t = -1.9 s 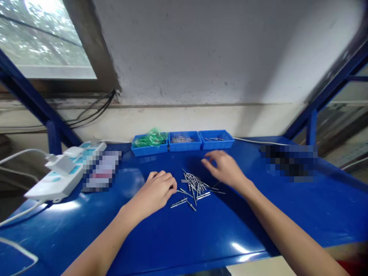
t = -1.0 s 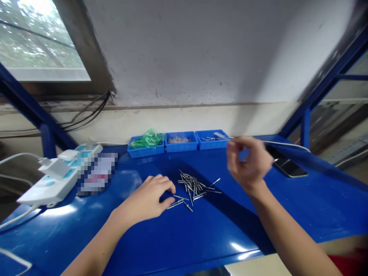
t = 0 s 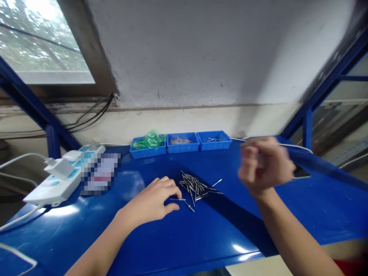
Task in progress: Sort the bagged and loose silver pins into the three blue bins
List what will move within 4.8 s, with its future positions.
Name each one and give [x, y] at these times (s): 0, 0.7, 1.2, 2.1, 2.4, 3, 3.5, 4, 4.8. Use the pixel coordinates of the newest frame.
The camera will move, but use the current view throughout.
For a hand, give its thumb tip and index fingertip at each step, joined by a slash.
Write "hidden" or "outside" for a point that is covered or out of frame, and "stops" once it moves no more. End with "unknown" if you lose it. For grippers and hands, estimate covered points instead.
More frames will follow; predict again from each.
silver pin: [178, 199] [180, 181] [188, 173] hidden hidden hidden hidden hidden hidden
silver pin: hidden hidden hidden [180, 180] [278, 142] hidden hidden hidden hidden
silver pin: hidden hidden hidden hidden hidden hidden [184, 184] [186, 167] hidden
left hand: [179, 204]/[180, 200] [175, 183]/[180, 181] [177, 179]/[177, 171] [176, 179]/[180, 178] [182, 192]/[184, 190] [177, 179]/[180, 176] [180, 184]/[179, 186] [174, 176]/[174, 175] [176, 178]/[176, 182]
right hand: [241, 147]/[237, 146] [182, 185]/[185, 188] [193, 175]/[194, 178] [184, 182]/[186, 183] [268, 143]/[256, 140] [190, 174]/[190, 177] [211, 153]/[213, 144] [195, 172]/[193, 172] [183, 180]/[182, 178]

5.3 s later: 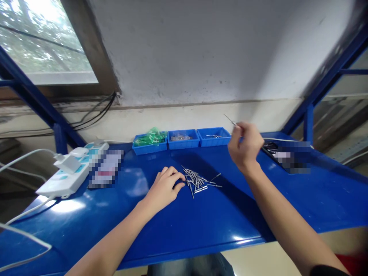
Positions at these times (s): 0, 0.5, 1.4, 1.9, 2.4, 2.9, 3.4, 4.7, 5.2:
silver pin: hidden [183, 174] [194, 155] hidden hidden hidden hidden hidden hidden
silver pin: hidden hidden hidden [181, 177] [184, 166] hidden hidden hidden hidden
silver pin: hidden hidden hidden hidden hidden hidden [180, 203] [180, 203] [190, 190]
left hand: [184, 183]/[186, 182] [177, 173]/[179, 175] [179, 172]/[178, 168] [179, 175]/[178, 178] [178, 169]/[179, 169] [194, 181]/[200, 169] [174, 170]/[176, 173] [184, 173]/[183, 176] [177, 186]/[176, 190]
right hand: [234, 130]/[231, 128] [186, 176]/[192, 178] [200, 160]/[199, 163] [190, 171]/[192, 172] [194, 167]/[196, 170] [222, 161]/[221, 150] [183, 192]/[180, 169] [189, 175]/[189, 174] [216, 145]/[218, 143]

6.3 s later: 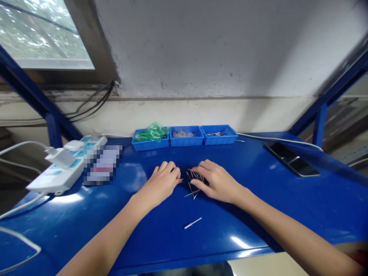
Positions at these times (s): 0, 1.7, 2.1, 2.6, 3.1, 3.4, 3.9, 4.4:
silver pin: hidden hidden [193, 178] [209, 159] hidden hidden hidden hidden
silver pin: hidden hidden hidden hidden [186, 179] [186, 171] hidden hidden
left hand: [180, 179]/[177, 179] [192, 183]/[198, 183] [188, 176]/[192, 172] [184, 169]/[185, 166] [179, 178]/[178, 180] [180, 169]/[180, 173] [187, 188]/[187, 192] [186, 172]/[184, 174]
right hand: [192, 181]/[190, 172] [235, 136]/[242, 126] [204, 169]/[201, 164] [220, 162]/[216, 162] [193, 169]/[192, 164] [191, 172]/[191, 173] [219, 143]/[223, 135] [197, 170]/[197, 173]

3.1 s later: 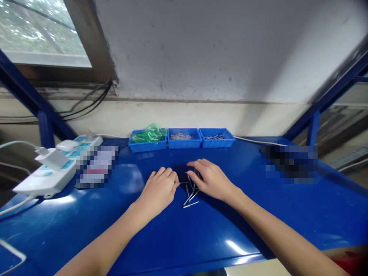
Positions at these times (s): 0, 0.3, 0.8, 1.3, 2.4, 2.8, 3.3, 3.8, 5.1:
silver pin: [183, 182] [184, 175] hidden hidden hidden hidden hidden hidden hidden
silver pin: hidden hidden hidden [186, 175] [202, 153] hidden hidden hidden hidden
silver pin: hidden hidden hidden hidden hidden hidden hidden [186, 180] [264, 124]
left hand: [177, 181]/[176, 184] [178, 173]/[178, 177] [185, 192]/[185, 196] [184, 176]/[182, 177] [184, 179]/[187, 174] [183, 178]/[183, 183] [192, 187]/[187, 184] [178, 178]/[180, 183] [186, 182]/[192, 177]
right hand: [191, 172]/[190, 167] [189, 176]/[189, 177] [218, 146]/[222, 139] [195, 174]/[195, 177] [211, 157]/[209, 156] [203, 162]/[203, 159] [239, 147]/[230, 148] [187, 180]/[188, 180] [246, 134]/[239, 132]

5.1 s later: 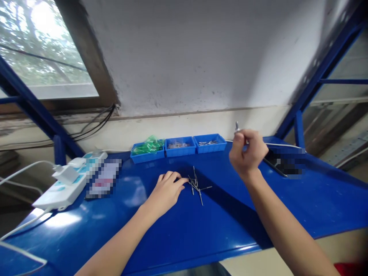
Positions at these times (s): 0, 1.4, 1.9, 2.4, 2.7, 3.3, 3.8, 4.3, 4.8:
silver pin: hidden [196, 197] [229, 139] hidden hidden hidden hidden hidden hidden
silver pin: hidden hidden hidden [188, 178] [183, 172] [245, 127] hidden hidden hidden
left hand: [183, 185]/[188, 181] [185, 192]/[187, 197] [185, 180]/[185, 174] [182, 179]/[183, 181] [178, 175]/[179, 177] [186, 186]/[193, 177] [183, 182]/[182, 185] [184, 180]/[184, 186] [188, 190]/[190, 191]
right hand: [224, 137]/[221, 137] [201, 167]/[204, 169] [220, 141]/[217, 143] [197, 210]/[191, 180] [189, 173]/[189, 169] [233, 138]/[230, 136] [189, 183]/[191, 183] [189, 184]/[191, 185] [211, 156]/[214, 152]

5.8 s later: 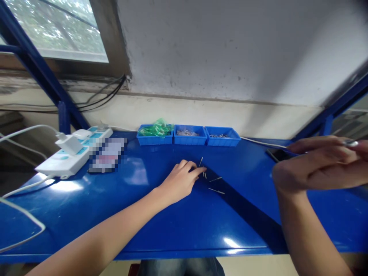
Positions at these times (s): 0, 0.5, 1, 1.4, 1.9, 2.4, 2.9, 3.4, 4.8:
silver pin: hidden hidden [193, 165] [194, 166] [240, 140] hidden hidden hidden hidden
silver pin: hidden hidden hidden hidden hidden [194, 166] [225, 142] hidden hidden
left hand: [196, 177]/[205, 170] [192, 171]/[198, 169] [188, 167]/[192, 164] [194, 168]/[194, 161] [197, 170]/[202, 166] [188, 168]/[191, 168] [199, 171]/[199, 166] [195, 170]/[196, 172] [190, 170]/[195, 166]
right hand: [310, 141]/[296, 122] [200, 192]/[196, 160] [198, 173]/[195, 171] [200, 171]/[198, 170] [244, 145]/[242, 143] [202, 166]/[199, 157] [236, 147]/[230, 147] [201, 168]/[200, 164] [205, 177]/[200, 172]

